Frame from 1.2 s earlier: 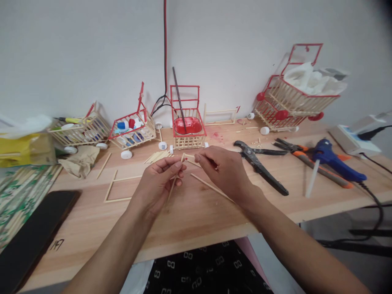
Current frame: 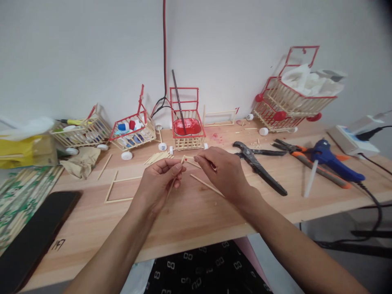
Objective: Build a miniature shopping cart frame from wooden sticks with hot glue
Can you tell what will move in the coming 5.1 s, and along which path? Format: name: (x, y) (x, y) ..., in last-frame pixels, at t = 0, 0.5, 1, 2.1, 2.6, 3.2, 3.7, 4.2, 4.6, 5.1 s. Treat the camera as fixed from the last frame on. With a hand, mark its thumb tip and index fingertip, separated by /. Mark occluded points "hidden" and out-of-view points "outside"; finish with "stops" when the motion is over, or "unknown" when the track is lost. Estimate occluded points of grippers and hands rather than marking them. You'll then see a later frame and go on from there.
left hand: (186, 166)/(183, 164) (185, 165)/(181, 163) (185, 165)/(181, 164) (185, 166)/(180, 163) (186, 165)/(180, 163) (185, 166)/(179, 164) (185, 166)/(181, 156) (186, 165)/(181, 154) (186, 166)/(179, 153) (186, 166)/(178, 157)

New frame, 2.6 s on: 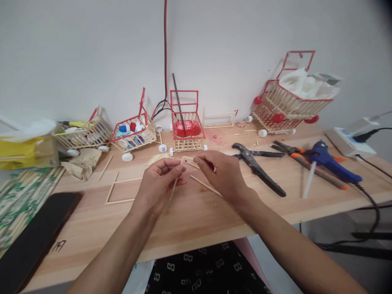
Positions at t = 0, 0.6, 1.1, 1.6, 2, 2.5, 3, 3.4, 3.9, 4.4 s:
left hand: (187, 167)/(180, 164) (186, 167)/(179, 165) (185, 167)/(181, 157) (186, 166)/(181, 155) (186, 167)/(179, 154) (187, 167)/(178, 159) (185, 167)/(178, 159) (186, 167)/(178, 159) (186, 168)/(181, 161) (187, 165)/(181, 163)

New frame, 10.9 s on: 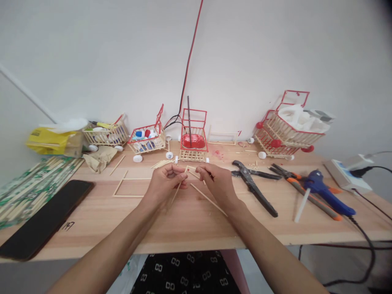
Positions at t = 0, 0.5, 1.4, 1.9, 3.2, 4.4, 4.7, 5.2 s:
right hand: (199, 169)/(198, 177) (199, 169)/(199, 178) (199, 169)/(198, 178) (197, 170)/(191, 168) (198, 170)/(192, 168) (198, 170)/(193, 169) stops

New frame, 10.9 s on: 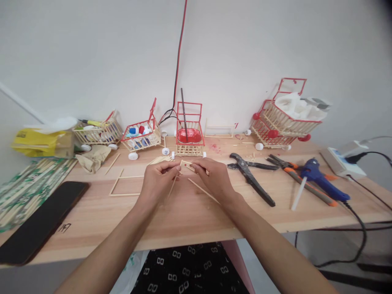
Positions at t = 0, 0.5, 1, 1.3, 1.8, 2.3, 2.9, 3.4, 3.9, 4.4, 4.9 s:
left hand: (183, 167)/(183, 162) (183, 168)/(181, 161) (183, 167)/(181, 162) (184, 168)/(182, 163) (184, 168)/(181, 163) (183, 167)/(181, 162) (184, 167)/(181, 163) (185, 167)/(182, 162) (183, 166)/(177, 154) (184, 165)/(183, 162) (182, 165)/(181, 163)

